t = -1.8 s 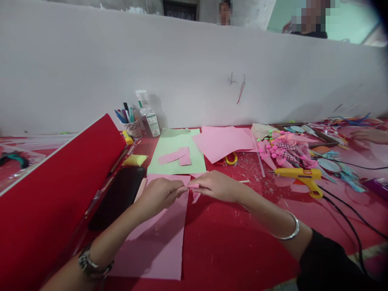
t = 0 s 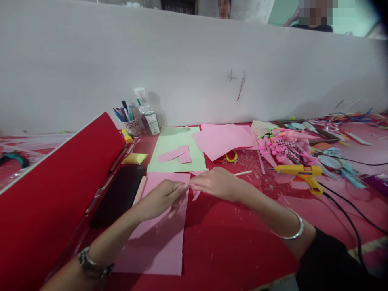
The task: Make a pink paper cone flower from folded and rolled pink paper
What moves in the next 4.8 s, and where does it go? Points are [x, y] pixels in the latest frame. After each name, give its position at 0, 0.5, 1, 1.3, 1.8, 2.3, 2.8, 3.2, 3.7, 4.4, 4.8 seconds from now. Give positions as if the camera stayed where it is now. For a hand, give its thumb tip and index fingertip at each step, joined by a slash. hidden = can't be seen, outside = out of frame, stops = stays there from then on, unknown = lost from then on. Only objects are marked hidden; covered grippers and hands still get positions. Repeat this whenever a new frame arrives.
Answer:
thin wooden skewer: [224, 178] [231, 170] [230, 171] [229, 170] [236, 162] [229, 167] stops
curled pink paper petals: [192, 186] [190, 183] [190, 183] [190, 183] [186, 174] [188, 177] [187, 175] [190, 174] stops
left hand: [189, 186]/[179, 204] [188, 182]/[176, 201] [189, 182]/[175, 202] [188, 181]/[178, 201] [182, 174]/[183, 186] [183, 181]/[179, 190] [185, 179]/[185, 181] [185, 180]/[189, 180] [184, 184]/[189, 184] [187, 184]/[189, 184] [188, 184]/[191, 188]
right hand: [192, 189]/[193, 191] [198, 183]/[197, 186] [198, 183]/[195, 184] [197, 182]/[197, 184] [209, 167]/[211, 168] [192, 183]/[188, 173] [192, 180]/[187, 178] [195, 178]/[187, 176] [196, 176]/[190, 175] [196, 180]/[188, 174] [195, 179]/[188, 177]

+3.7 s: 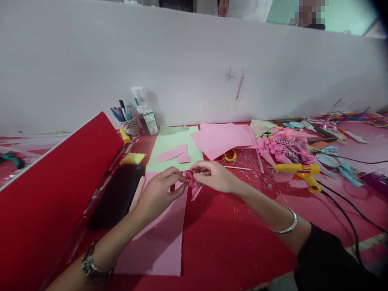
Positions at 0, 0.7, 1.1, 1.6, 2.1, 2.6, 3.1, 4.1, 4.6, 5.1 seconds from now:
curled pink paper petals: [189, 176] [188, 177] [188, 177] [186, 177] [187, 176] [191, 183] [192, 175] [215, 180] [219, 177] [219, 177]
curled pink paper petals: [196, 192] [196, 192] [196, 192] [196, 192] [196, 192] [196, 192] [196, 192] [197, 190] [200, 190] [207, 190]
left hand: [183, 184]/[188, 184] [186, 184]/[188, 184] [187, 184]/[190, 188] [184, 183]/[187, 185] [183, 182]/[185, 185] [183, 189]/[187, 192] [174, 180]/[176, 181] [195, 189]/[196, 184] [199, 188]/[200, 190] [199, 196]/[207, 192]
right hand: [194, 176]/[189, 175] [195, 180]/[187, 174] [194, 179]/[186, 177] [193, 187]/[184, 172] [193, 183]/[184, 175] [200, 179]/[191, 181] [205, 171]/[208, 176] [222, 174]/[221, 177] [228, 171]/[224, 172] [210, 197]/[205, 186]

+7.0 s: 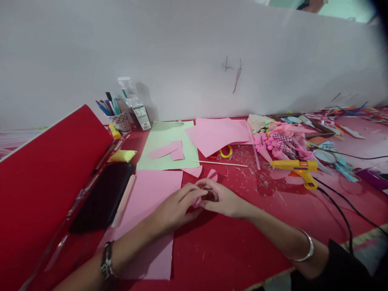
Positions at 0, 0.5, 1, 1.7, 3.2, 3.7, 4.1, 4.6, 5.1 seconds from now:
curled pink paper petals: [198, 201] [200, 193] [201, 190] [199, 191] [199, 191] [199, 198] [199, 200] [200, 203] [198, 191]
left hand: [198, 206]/[209, 196] [198, 207]/[206, 194] [197, 198]/[199, 196] [195, 196]/[197, 200] [195, 199]/[194, 201] [192, 204]/[195, 208] [193, 206]/[194, 211] [193, 205]/[196, 210] [183, 188]/[184, 192]
right hand: [200, 205]/[195, 189] [201, 198]/[197, 184] [202, 195]/[194, 189] [203, 197]/[192, 189] [202, 201]/[192, 185] [208, 212]/[194, 190] [210, 213]/[194, 194] [208, 198]/[210, 201] [211, 193]/[214, 199]

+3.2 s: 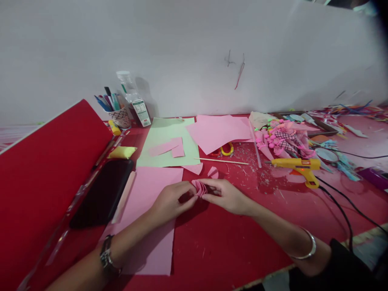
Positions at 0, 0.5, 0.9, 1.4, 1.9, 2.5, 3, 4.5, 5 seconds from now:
curled pink paper petals: [213, 173] [213, 173] [213, 173] [213, 173] [213, 173] [213, 173] [213, 173] [208, 179] [192, 177]
curled pink paper petals: [199, 188] [200, 195] [200, 198] [201, 200] [198, 189] [204, 192] [232, 180] [231, 186] [231, 186]
yellow hot glue gun: [301, 167] [301, 167] [301, 167] [301, 167] [301, 167] [301, 167] [301, 167] [302, 167] [324, 156]
left hand: [195, 196]/[195, 198] [192, 201]/[195, 205] [194, 203]/[194, 208] [194, 202]/[196, 207] [183, 185]/[185, 189] [183, 184]/[184, 187] [195, 185]/[198, 170] [198, 184]/[196, 184] [175, 185]/[181, 188]
right hand: [203, 198]/[192, 182] [209, 209]/[194, 187] [211, 211]/[195, 191] [208, 196]/[210, 199] [211, 190]/[215, 196] [213, 188]/[215, 193] [239, 177]/[236, 180] [309, 170]/[320, 161] [304, 170]/[307, 176]

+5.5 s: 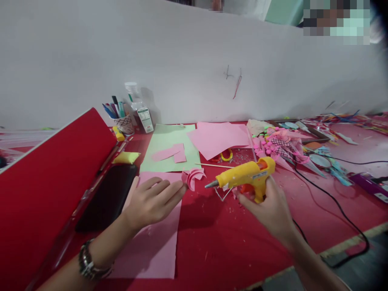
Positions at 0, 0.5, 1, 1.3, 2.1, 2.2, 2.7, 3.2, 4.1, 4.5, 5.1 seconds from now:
curled pink paper petals: [193, 179] [192, 180] [193, 181] [192, 180] [192, 181] [192, 181] [192, 182] [191, 180] [198, 190] [198, 192] [200, 194]
curled pink paper petals: [232, 191] [232, 191] [232, 191] [232, 191] [232, 191] [232, 191] [232, 191] [232, 191] [232, 191] [228, 190] [224, 202]
yellow hot glue gun: [247, 176] [239, 179] [238, 179] [238, 177] [240, 175] [240, 175] [239, 175] [237, 178] [276, 170] stops
left hand: [178, 188]/[183, 190] [179, 189]/[180, 194] [178, 191]/[181, 195] [179, 191]/[181, 194] [178, 190]/[181, 195] [179, 190]/[180, 195] [179, 192]/[181, 197] [178, 191]/[181, 194] [190, 198]/[190, 201] [191, 199]/[192, 202] [193, 201]/[192, 204]
right hand: [238, 192]/[249, 183] [237, 193]/[244, 189] [237, 192]/[242, 187] [237, 190]/[242, 186] [240, 187]/[244, 184] [241, 187]/[245, 185] [242, 185]/[246, 182] [237, 187]/[247, 180] [280, 189]/[286, 183] [236, 189]/[223, 186] [229, 203]/[226, 199]

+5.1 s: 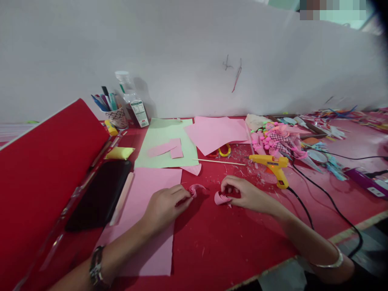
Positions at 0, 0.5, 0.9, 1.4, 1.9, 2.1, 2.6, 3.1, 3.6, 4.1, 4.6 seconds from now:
curled pink paper petals: [197, 190] [197, 192] [198, 195] [199, 197] [199, 197] [199, 197] [201, 196] [204, 200] [203, 197] [202, 196] [199, 196]
curled pink paper petals: [221, 198] [216, 202] [212, 197] [204, 201] [202, 202] [201, 202] [202, 202] [206, 205] [205, 202] [205, 200] [202, 198]
left hand: [190, 198]/[188, 201] [191, 199]/[189, 204] [193, 205]/[190, 209] [191, 208]/[192, 214] [196, 208]/[191, 214] [195, 206]/[190, 212] [193, 207]/[195, 208] [189, 209]/[194, 210] [189, 211]/[194, 210] [190, 210]/[194, 211] [197, 205]/[191, 209]
right hand: [226, 199]/[224, 195] [219, 202]/[214, 207] [216, 198]/[224, 207] [209, 205]/[220, 213] [209, 208]/[213, 214] [208, 208]/[213, 214] [220, 194]/[217, 189] [219, 201]/[221, 192] [205, 212]/[211, 198] [206, 209]/[211, 195] [209, 200]/[209, 199]

